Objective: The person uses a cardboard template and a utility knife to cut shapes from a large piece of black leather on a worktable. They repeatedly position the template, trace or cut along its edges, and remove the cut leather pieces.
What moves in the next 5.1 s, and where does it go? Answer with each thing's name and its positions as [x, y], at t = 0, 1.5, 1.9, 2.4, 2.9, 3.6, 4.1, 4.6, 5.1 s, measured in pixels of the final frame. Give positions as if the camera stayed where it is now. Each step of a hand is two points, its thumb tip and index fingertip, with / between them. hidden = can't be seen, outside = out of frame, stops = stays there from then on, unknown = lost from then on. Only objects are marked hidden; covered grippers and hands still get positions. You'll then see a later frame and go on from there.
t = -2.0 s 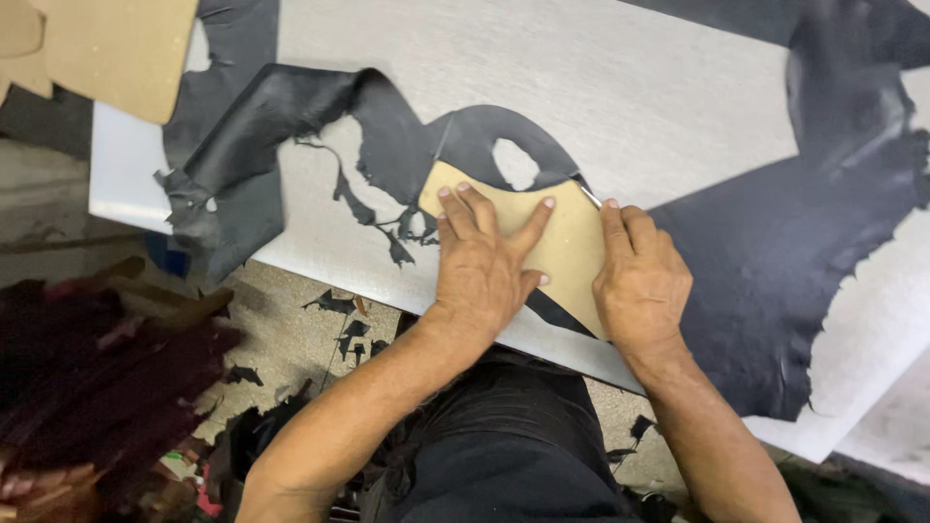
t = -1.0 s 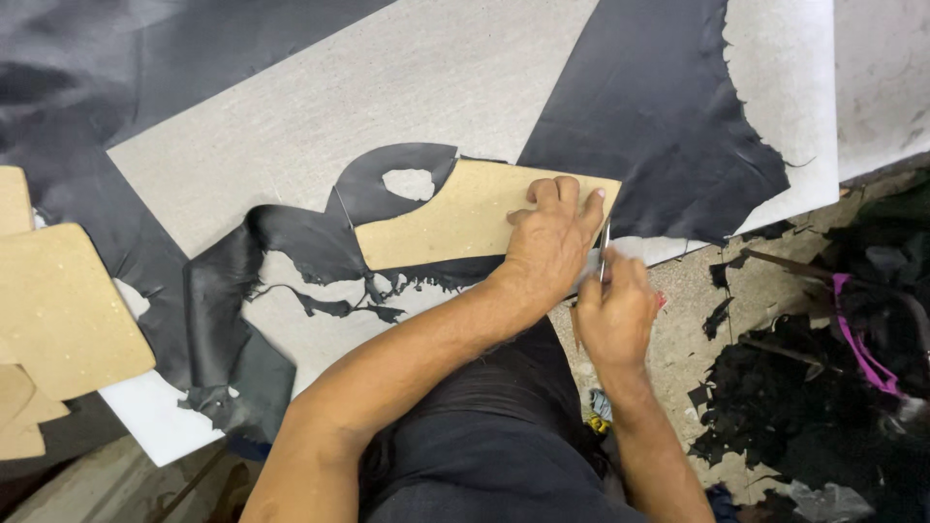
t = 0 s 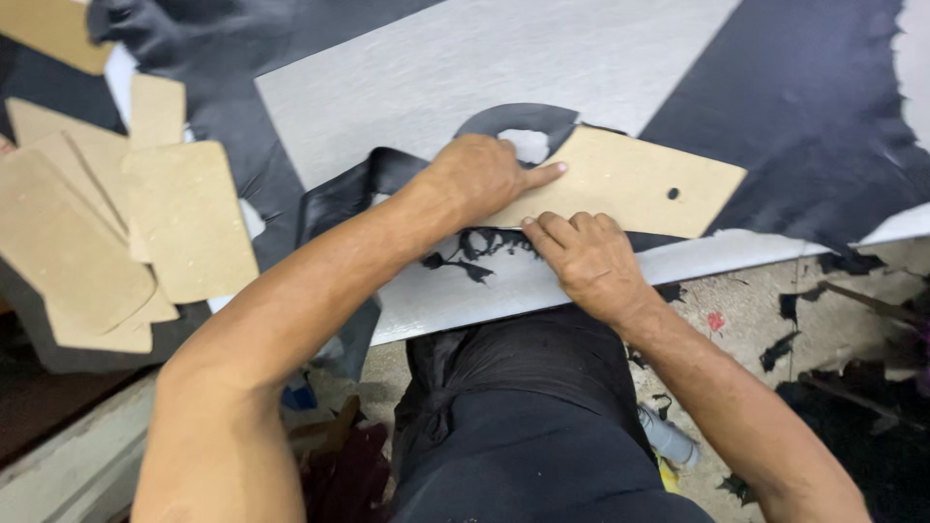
metal utility knife: [520, 230] [851, 185] outside outside outside outside outside outside [919, 161]
long curved cardboard template marked SP.USA: [618, 182] outside [658, 114] [863, 117] outside outside outside outside outside
large black leather hide: [247, 36] [247, 36] [247, 36] [247, 36] [247, 36] outside outside outside outside
ragged black leather remnant: [799, 131] [799, 131] [799, 131] [741, 59] [733, 77] [736, 99] [736, 99] [736, 99] [781, 87]
left hand: [496, 189]/[561, 170] [408, 40]/[440, 0] [550, 113]/[570, 92] [671, 126]/[702, 72] [819, 228]/[839, 129] outside outside outside [742, 120]/[723, 27]
right hand: [573, 248]/[545, 222] [833, 198]/[842, 202] [891, 172]/[880, 175] [873, 227]/[857, 223] outside outside outside outside [884, 154]/[896, 162]

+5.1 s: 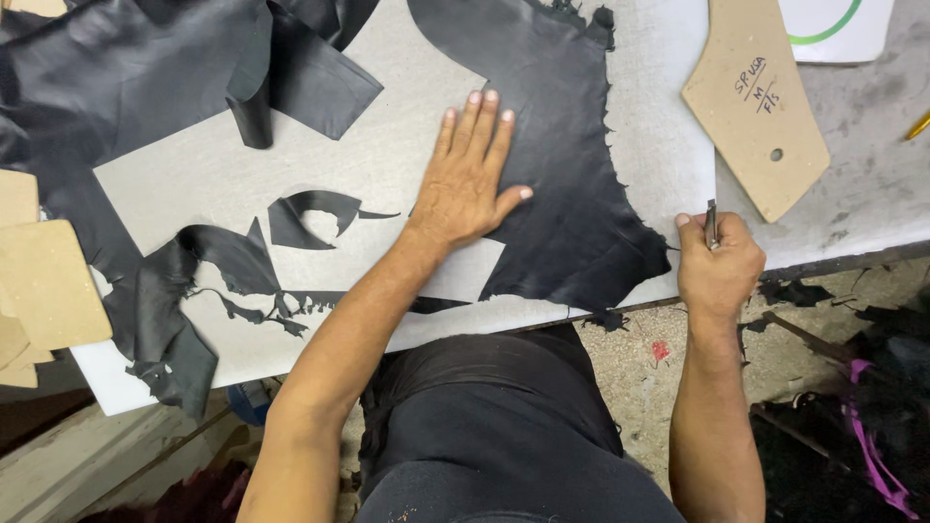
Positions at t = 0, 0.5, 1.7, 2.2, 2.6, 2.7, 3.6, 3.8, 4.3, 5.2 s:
metal utility knife: [712, 227] [689, 225] hidden hidden [446, 290] [444, 289] [593, 106] [585, 121] [591, 89] [859, 219]
rounded rectangular cardboard template: [51, 283] [51, 283] [51, 283] [49, 277] outside outside [515, 129] [511, 129] [501, 118] [838, 99]
ragged black leather remnant: [559, 167] [535, 151] hidden hidden [518, 171] stops
left hand: [533, 194]/[507, 116] [599, 298]/[615, 221] [233, 131]/[204, 96] [69, 304]/[14, 305] [16, 334]/outside [16, 334]/outside [457, 173]/[444, 153] [464, 200]/[438, 160] [457, 196]/[435, 161] [385, 192]/[391, 177]

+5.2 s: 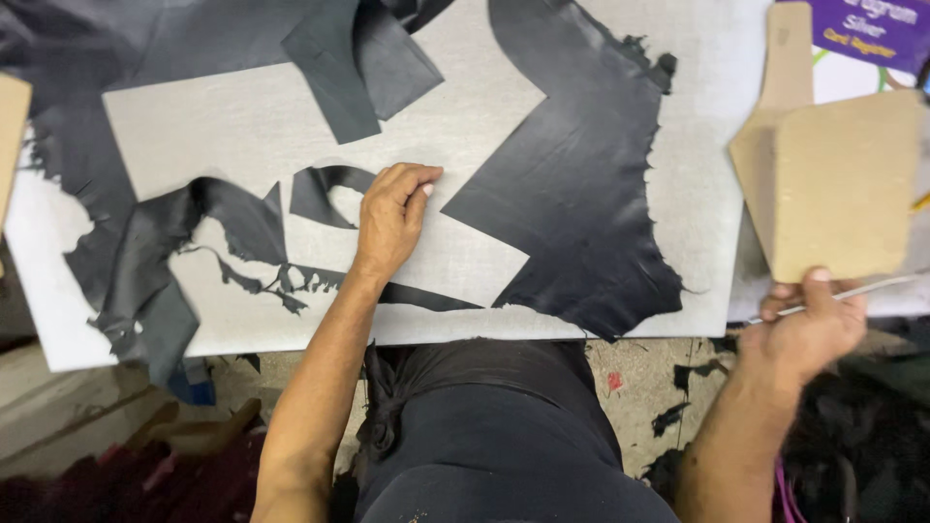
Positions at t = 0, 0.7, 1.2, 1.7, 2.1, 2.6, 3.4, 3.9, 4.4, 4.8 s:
metal utility knife: [850, 293] [780, 355] [789, 227] [712, 110] [739, 76] [622, 82] [528, 141] [619, 72] [691, 164] [530, 176]
rounded rectangular cardboard template: [846, 186] [840, 266] [713, 158] [561, 154] [565, 162] [570, 157] [567, 181] [577, 159] [588, 153] [596, 137]
left hand: [428, 185]/[437, 172] [425, 192]/[436, 179] [437, 194]/[435, 164] [546, 241]/[498, 168] [552, 240]/[501, 176] [608, 251]/[550, 175] [633, 245]/[583, 174] [581, 190]/[595, 116] [573, 137]/[610, 107] [588, 114]/[599, 104]
right hand: [817, 269]/[834, 257] [793, 330]/[804, 327] [747, 215]/[760, 194] [685, 120]/[699, 94] [759, 112]/[748, 57] [677, 82]/[641, 64] [580, 136]/[548, 125] [662, 97]/[640, 70] [717, 197]/[709, 166] [526, 209]/[513, 181]

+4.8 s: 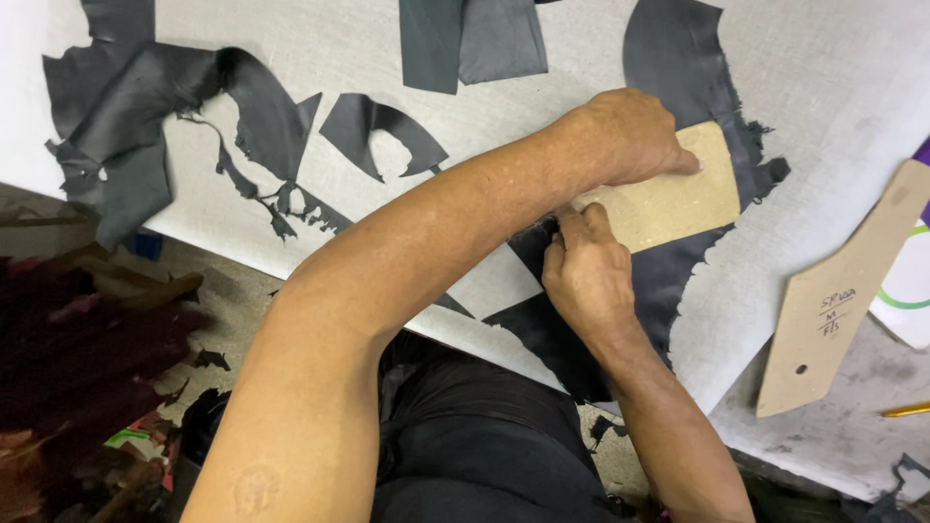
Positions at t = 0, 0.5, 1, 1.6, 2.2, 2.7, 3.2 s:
metal utility knife: [578, 206] [587, 288] [675, 250] [640, 348] [629, 347] [635, 335] hidden
rounded rectangular cardboard template: [654, 192] [650, 205] [633, 210] [594, 192] outside outside hidden
small curved black leather scrap: hidden hidden hidden [805, 67] [805, 67] [711, 88] [380, 280]
left hand: [665, 171]/[678, 165] [597, 196]/[686, 175] [583, 208]/[677, 176] [591, 215]/[581, 141] outside [680, 134]/[689, 73] [378, 274]/[370, 259]
right hand: [559, 237]/[559, 203] [608, 337]/[600, 298] [739, 259]/[685, 236] [647, 360]/[673, 333] [652, 348]/[662, 331] [657, 341]/[664, 331] [682, 286]/[685, 271]

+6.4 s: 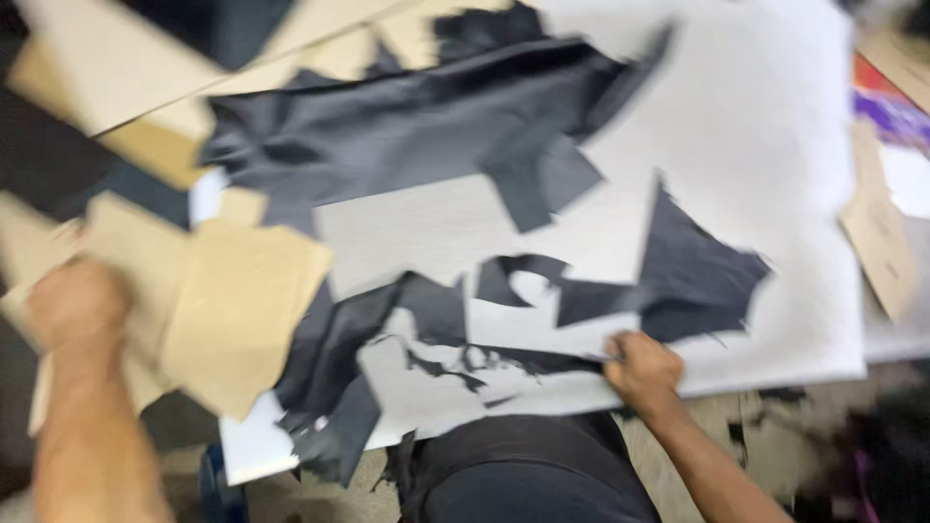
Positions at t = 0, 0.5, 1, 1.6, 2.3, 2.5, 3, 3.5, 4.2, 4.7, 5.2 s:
metal utility knife: [599, 360] [604, 370] [765, 404] [665, 278] [671, 221] [669, 249] [761, 297] [637, 311] [758, 375] [731, 300] [720, 318]
small cardboard template with size markings: hidden [377, 189] [641, 290] [662, 291] [681, 292] [673, 293] [669, 294] [681, 303] [666, 303] [665, 298] [665, 218]
left hand: [106, 272]/[80, 262] [358, 240]/[369, 224] [640, 332]/[649, 319] [713, 383]/[691, 315] [723, 389]/[704, 320] [721, 388]/[705, 318] [702, 363]/[694, 317] [673, 282]/[697, 291] [658, 288]/[692, 295] [654, 300]/[708, 292] [650, 247]/[674, 226]
right hand: [615, 344]/[616, 340] [609, 350]/[613, 352] [742, 377]/[743, 371] [713, 281]/[685, 270] [702, 213]/[677, 213] [707, 254]/[689, 240] [786, 307]/[767, 293] [666, 337]/[650, 313] [765, 384]/[751, 364] [720, 338]/[730, 315] [713, 326]/[732, 315]

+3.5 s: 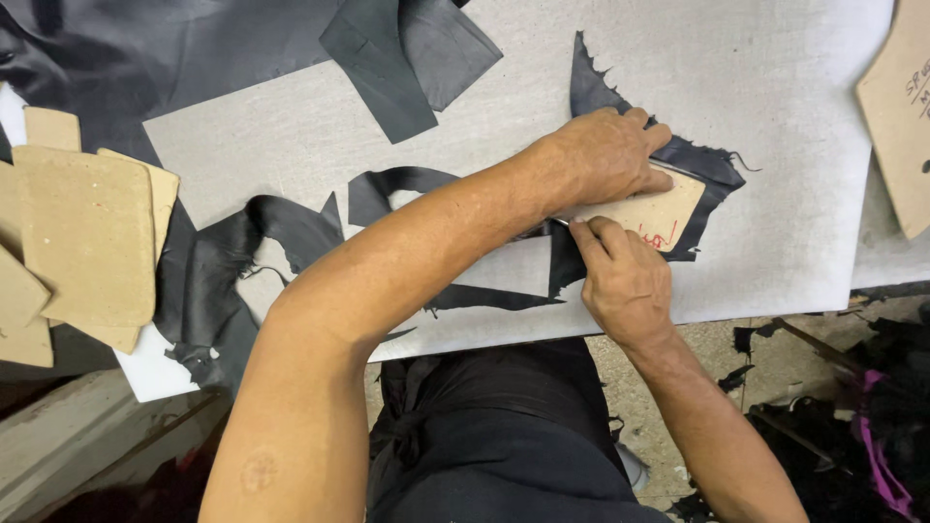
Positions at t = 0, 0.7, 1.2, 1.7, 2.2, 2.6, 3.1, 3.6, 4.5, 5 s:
metal utility knife: [564, 222] [720, 293] [694, 201] [677, 226] [772, 69] outside outside [543, 233] [452, 416] [684, 33]
small cardboard template with size markings: [639, 206] [622, 206] [620, 201] [614, 92] [504, 42] [505, 40] [515, 27] [321, 316] outside hidden
ragged black leather remnant: [647, 160] [647, 160] [647, 160] [647, 160] [593, 184] [581, 160] stops
small rectangular black leather cutout: hidden hidden hidden [612, 197] [683, 90] outside hidden hidden hidden hidden
left hand: [623, 180]/[656, 191] [603, 190]/[650, 196] [596, 205]/[669, 191] [578, 137]/[610, 104] [564, 140]/[581, 104] [530, 94]/[499, 23] [530, 78]/[494, 5] [355, 325]/[323, 318] [415, 495]/[408, 496] [381, 282]/[349, 274]
right hand: [597, 254]/[578, 224] [728, 303]/[714, 280] [673, 251]/[691, 221] [666, 237]/[695, 220] [756, 72]/[768, 56] outside outside [530, 253]/[524, 247] [466, 416]/[458, 409] [641, 76]/[692, 45]

